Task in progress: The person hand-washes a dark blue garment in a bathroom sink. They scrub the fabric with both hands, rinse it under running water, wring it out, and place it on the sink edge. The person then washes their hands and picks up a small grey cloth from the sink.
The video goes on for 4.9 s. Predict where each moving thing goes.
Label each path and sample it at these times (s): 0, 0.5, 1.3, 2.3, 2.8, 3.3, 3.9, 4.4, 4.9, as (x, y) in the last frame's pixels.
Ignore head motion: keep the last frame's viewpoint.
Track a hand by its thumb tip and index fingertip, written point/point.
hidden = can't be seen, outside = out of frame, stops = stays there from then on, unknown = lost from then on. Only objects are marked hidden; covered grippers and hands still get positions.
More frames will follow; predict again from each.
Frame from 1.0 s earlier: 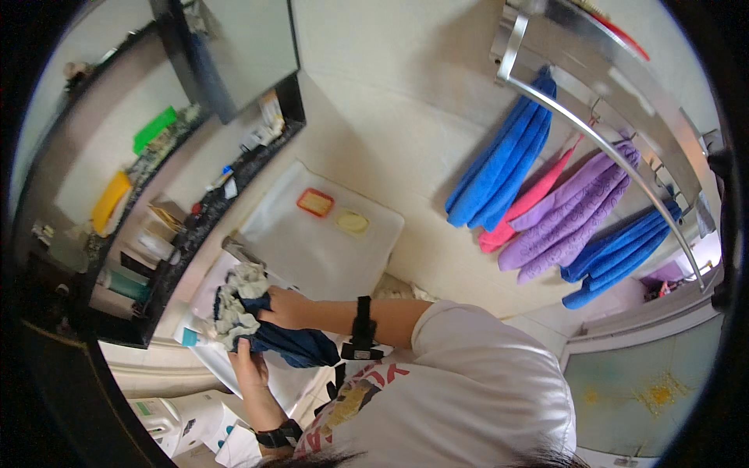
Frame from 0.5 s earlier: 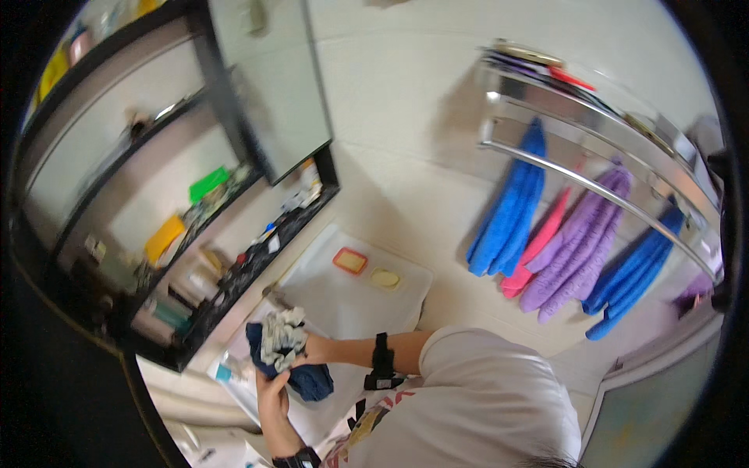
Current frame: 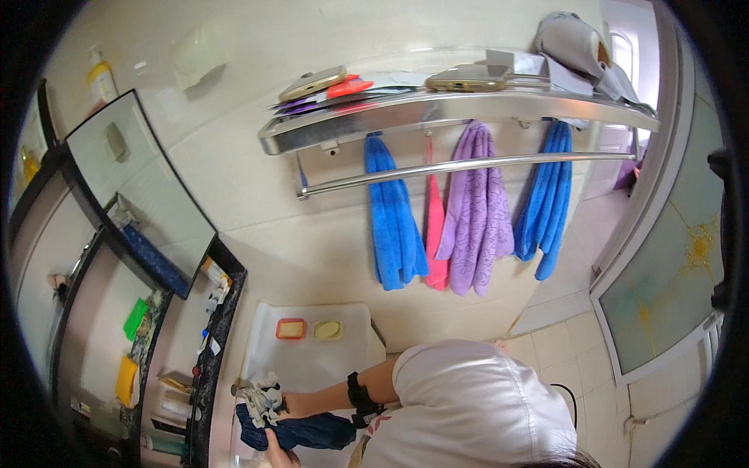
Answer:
dark blue denim garment: (287, 424) (268, 438) (259, 450) (239, 436) (223, 432) (198, 446) outside outside outside
left hand: (263, 429)/(272, 425) outside/(207, 451) (211, 466)/(210, 453) (198, 448)/(195, 448) (170, 428)/(170, 431) (288, 455)/outside outside outside outside
right hand: (276, 416)/(265, 409) (289, 355)/(289, 345) (319, 400)/(330, 401) (233, 402)/(225, 399) (205, 404)/(196, 382) (184, 444)/(171, 438) outside/(284, 464) (347, 421)/(330, 415) (475, 348)/(474, 339)

